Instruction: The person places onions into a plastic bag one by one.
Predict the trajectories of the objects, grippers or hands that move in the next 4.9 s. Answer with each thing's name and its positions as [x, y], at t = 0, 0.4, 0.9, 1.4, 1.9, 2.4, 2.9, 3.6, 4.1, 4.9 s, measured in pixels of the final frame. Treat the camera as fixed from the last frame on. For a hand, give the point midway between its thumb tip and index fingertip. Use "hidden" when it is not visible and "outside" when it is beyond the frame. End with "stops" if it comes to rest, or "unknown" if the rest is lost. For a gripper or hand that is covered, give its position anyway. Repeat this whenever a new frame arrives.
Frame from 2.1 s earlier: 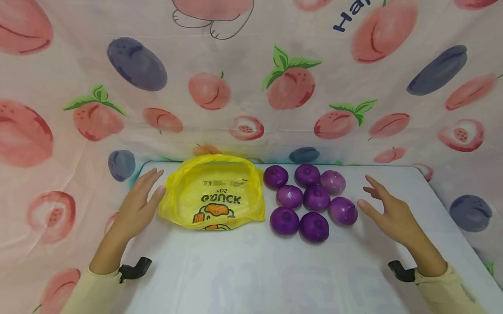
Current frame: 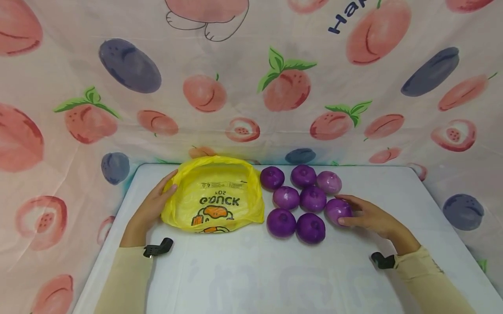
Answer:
purple onion: [338, 212] [339, 211] [339, 210] [339, 209] [327, 201] [303, 192] [284, 189] [260, 186] [241, 185] [216, 184]
right hand: [338, 208] [339, 207] [339, 206] [338, 205] [324, 197] [302, 189] [281, 186] [255, 181] [237, 180] [212, 180]

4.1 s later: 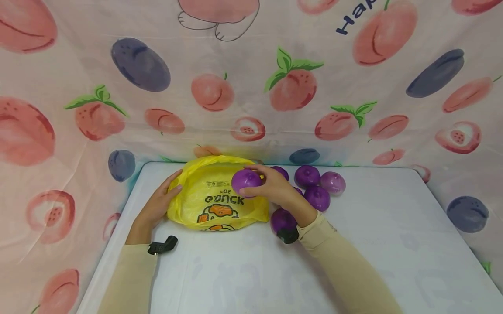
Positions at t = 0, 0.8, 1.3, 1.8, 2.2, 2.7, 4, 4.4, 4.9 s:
purple onion: [247, 183] [221, 182] [212, 182] [207, 183] stops
right hand: [242, 179] [218, 179] [210, 177] [205, 179] [204, 179] [201, 180] [203, 178] [213, 179] [244, 170]

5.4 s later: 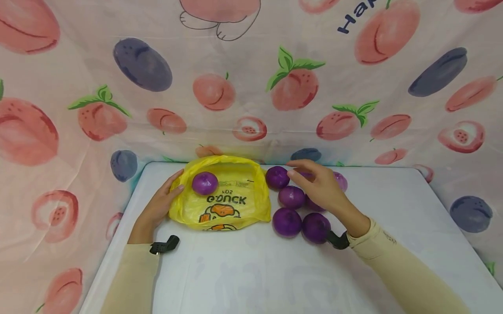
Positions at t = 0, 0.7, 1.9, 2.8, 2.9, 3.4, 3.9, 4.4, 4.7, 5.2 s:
pale purple onion: [340, 181] [340, 181] [340, 181] [334, 183] [334, 183] [334, 183] [336, 182] [334, 180] [332, 177] [320, 176]
right hand: [289, 169] [327, 167] [341, 174] [338, 177] [337, 178] [337, 179] [339, 179] [339, 176] [337, 173] [326, 171]

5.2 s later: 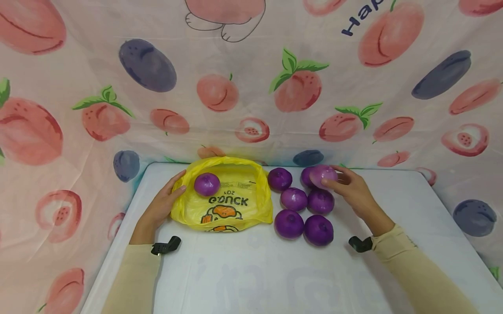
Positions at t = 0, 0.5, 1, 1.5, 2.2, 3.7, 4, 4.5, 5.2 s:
pale purple onion: [323, 177] [311, 176] [298, 178] [282, 182] [255, 184] [216, 193] [211, 194] [206, 195] [202, 196]
right hand: [328, 172] [315, 172] [300, 174] [283, 178] [257, 179] [217, 188] [212, 191] [207, 190] [203, 192]

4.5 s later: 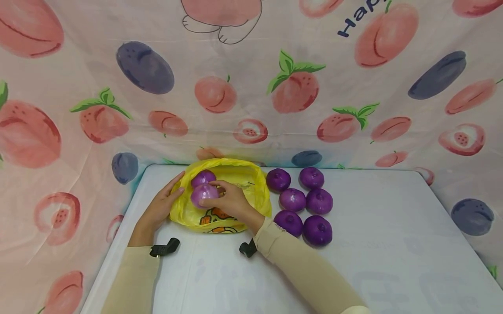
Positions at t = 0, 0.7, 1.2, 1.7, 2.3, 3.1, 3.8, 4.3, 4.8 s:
right hand: [206, 192] [201, 193] [202, 193] [203, 193] [204, 192] [215, 186] [241, 178] [268, 176] [295, 175]

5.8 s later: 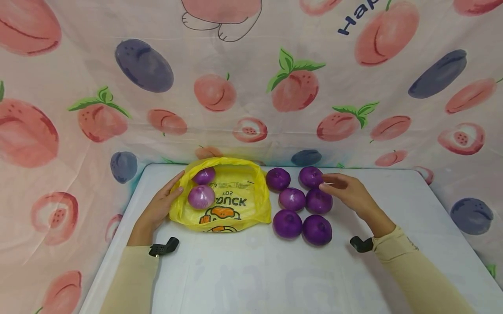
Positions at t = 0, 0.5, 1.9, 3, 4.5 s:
dark purple onion: [318, 201] [318, 201] [319, 200] [318, 198] [282, 189]
right hand: [322, 181] [322, 189] [320, 196] [319, 192] [281, 183]

